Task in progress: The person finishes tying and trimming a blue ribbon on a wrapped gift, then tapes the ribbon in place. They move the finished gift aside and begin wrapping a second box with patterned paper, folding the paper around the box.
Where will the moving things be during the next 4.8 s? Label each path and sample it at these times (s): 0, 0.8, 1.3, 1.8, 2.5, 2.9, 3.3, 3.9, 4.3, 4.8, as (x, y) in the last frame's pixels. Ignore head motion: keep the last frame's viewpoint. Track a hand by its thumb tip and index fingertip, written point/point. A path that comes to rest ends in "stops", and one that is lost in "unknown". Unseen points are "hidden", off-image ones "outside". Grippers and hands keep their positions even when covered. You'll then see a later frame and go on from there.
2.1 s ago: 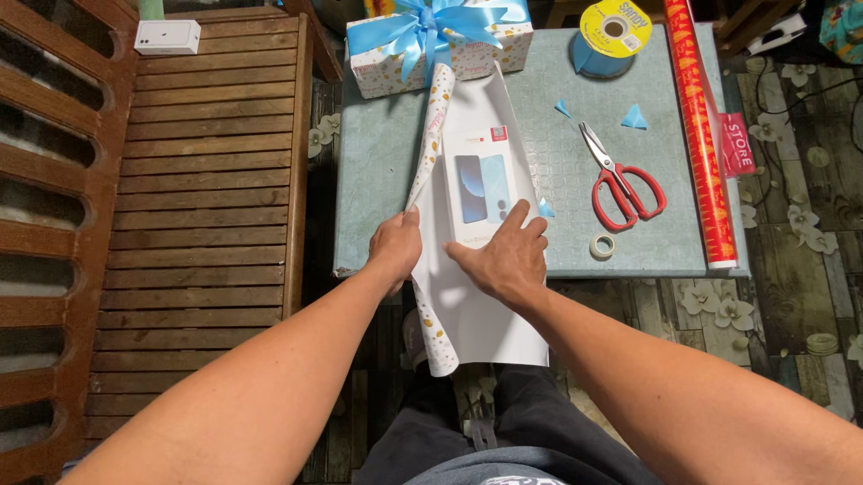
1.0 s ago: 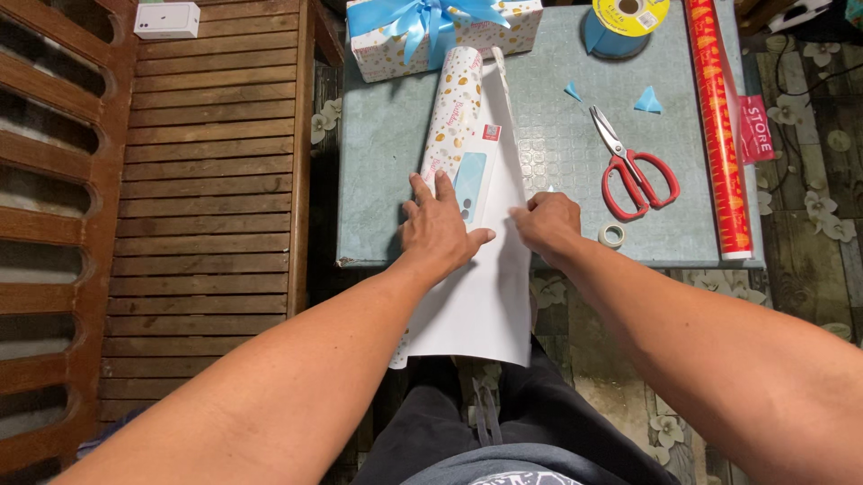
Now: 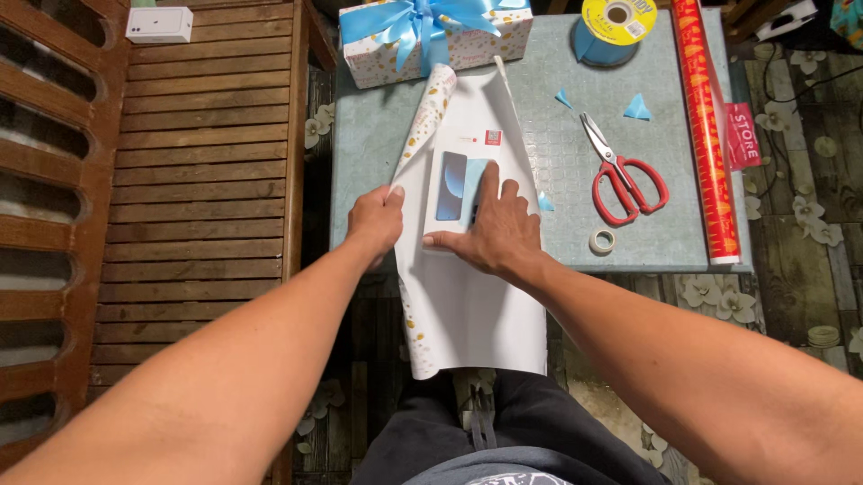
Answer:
white smartphone box: (465, 186) (453, 182) (455, 199) (447, 199) (462, 215) (462, 215) (462, 215) hidden hidden hidden
white patterned wrapping paper sheet: (469, 224) (445, 218) (450, 211) (453, 207) (455, 216) (458, 217) (454, 220) (443, 185) (448, 173) (428, 176)
left hand: (398, 191)/(401, 203) (378, 169)/(382, 178) (370, 176)/(378, 183) (377, 189)/(354, 187) (365, 274)/(362, 246) (363, 278)/(382, 275) (362, 285)/(378, 276) (342, 203)/(347, 217) (391, 193)/(358, 137) (456, 256)/(441, 177)
right hand: (428, 245)/(498, 167) (424, 220)/(484, 141) (492, 256)/(457, 163) (473, 242)/(468, 145) (525, 288)/(553, 306) (557, 304)/(535, 278) (557, 350)/(525, 311) (535, 191)/(545, 211) (521, 177)/(528, 193) (470, 220)/(487, 156)

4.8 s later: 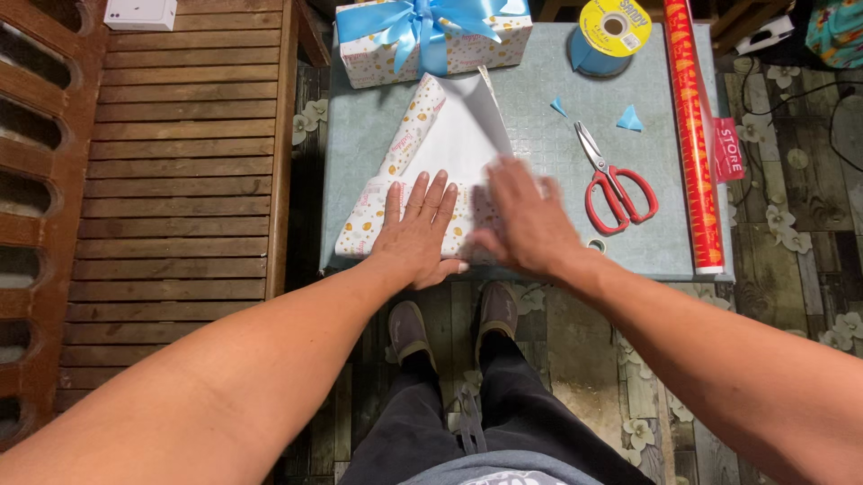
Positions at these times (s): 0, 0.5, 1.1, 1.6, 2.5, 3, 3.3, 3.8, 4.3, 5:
left hand: (463, 267)/(450, 187) (443, 260)/(449, 177) (433, 258)/(449, 186) (446, 266)/(455, 179) (389, 221)/(342, 173) (387, 216)/(380, 214) (387, 223)/(388, 219) (382, 173)/(334, 135) (456, 260)/(458, 208) (428, 242)/(430, 232)
right hand: (478, 232)/(498, 169) (480, 172)/(504, 153) (496, 137)/(492, 143) (489, 140)/(510, 116) (478, 209)/(496, 189) (477, 200)/(495, 192) (477, 201)/(498, 188) (482, 199)/(498, 188) (503, 141)/(501, 141) (523, 214)/(502, 197)

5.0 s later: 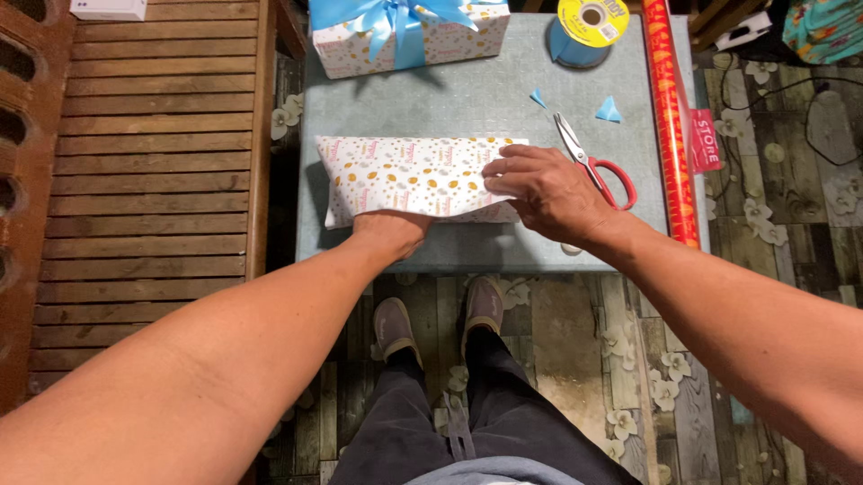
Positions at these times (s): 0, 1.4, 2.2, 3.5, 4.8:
white patterned wrapping paper sheet: (423, 175) (441, 165) (463, 182) (454, 184) (453, 185)
left hand: (413, 234)/(415, 223) (444, 250)/(420, 173) (409, 212)/(377, 195) (388, 220)/(389, 214) (384, 231)/(383, 224)
right hand: (508, 203)/(486, 187) (464, 239)/(459, 191) (514, 200)/(542, 168) (521, 196)/(533, 191) (523, 224)/(514, 216)

